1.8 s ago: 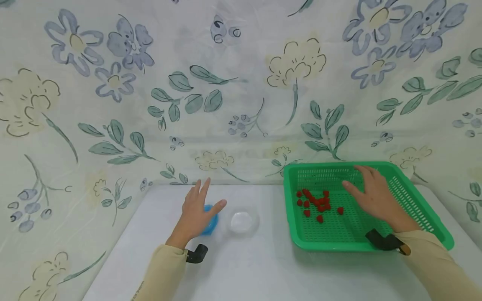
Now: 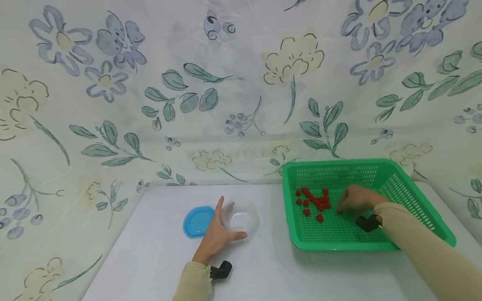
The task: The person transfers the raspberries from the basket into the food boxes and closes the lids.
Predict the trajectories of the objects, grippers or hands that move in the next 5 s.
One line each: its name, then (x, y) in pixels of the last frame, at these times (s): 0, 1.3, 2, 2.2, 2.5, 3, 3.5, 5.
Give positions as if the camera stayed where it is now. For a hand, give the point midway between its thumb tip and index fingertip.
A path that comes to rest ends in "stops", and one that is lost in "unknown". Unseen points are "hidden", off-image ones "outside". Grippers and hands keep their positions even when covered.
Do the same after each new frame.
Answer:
red raspberry: (340, 211) (327, 196) (318, 187) (313, 190) (297, 195) (268, 201) (244, 208) (241, 216)
right hand: (328, 209) (313, 196) (304, 187) (298, 190) (283, 196) (254, 203) (232, 209) (229, 216)

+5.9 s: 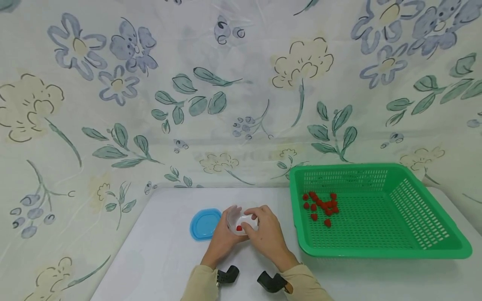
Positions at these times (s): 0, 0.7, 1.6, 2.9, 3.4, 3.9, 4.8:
right hand: (232, 217) (233, 214) (251, 205) (302, 173) (316, 166) (320, 173) (319, 192)

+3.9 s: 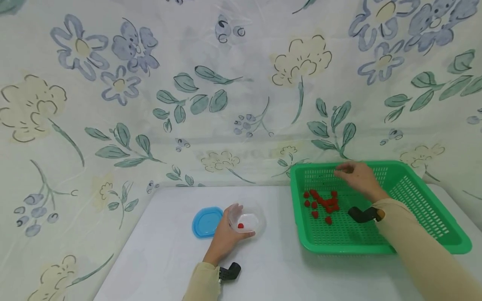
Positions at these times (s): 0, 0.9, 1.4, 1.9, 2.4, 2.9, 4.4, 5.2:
red raspberry: (334, 194) (334, 194) (334, 194) (334, 193) (329, 182) (329, 172) (287, 195) (256, 206)
right hand: (320, 170) (319, 189) (322, 197) (323, 193) (317, 181) (314, 172) (274, 197) (243, 207)

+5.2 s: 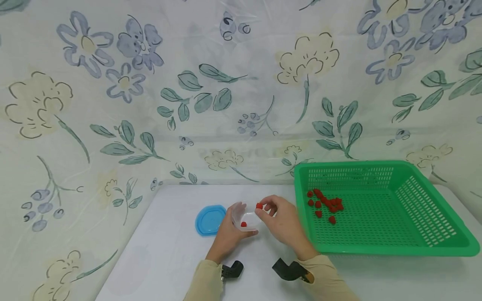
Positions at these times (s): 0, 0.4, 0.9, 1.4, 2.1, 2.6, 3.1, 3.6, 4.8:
red raspberry: (259, 206) (250, 210) (249, 213) (249, 217) (252, 222) (253, 225) stops
right hand: (246, 207) (238, 211) (237, 214) (237, 215) (238, 210) (247, 201) (268, 189) (290, 178) (321, 171)

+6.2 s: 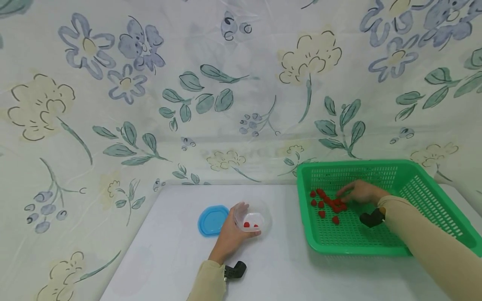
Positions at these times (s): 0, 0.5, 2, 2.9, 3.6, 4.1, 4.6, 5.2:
red raspberry: (337, 201) (338, 201) (324, 182) (308, 192) (281, 202) (262, 210) (250, 210) (246, 213)
right hand: (325, 198) (326, 199) (307, 180) (294, 188) (268, 202) (250, 208) (238, 209) (234, 210)

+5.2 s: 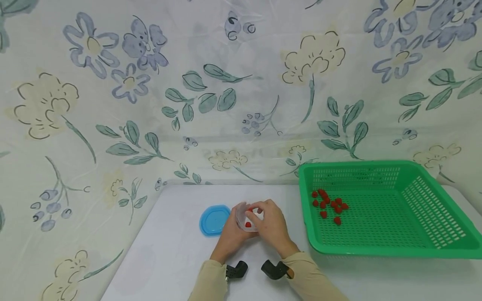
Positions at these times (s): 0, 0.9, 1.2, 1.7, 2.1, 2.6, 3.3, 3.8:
red raspberry: (248, 213) (253, 226) stops
right hand: (236, 210) (236, 209) (240, 207) (260, 199) (279, 195) (304, 186) (328, 174) (332, 176)

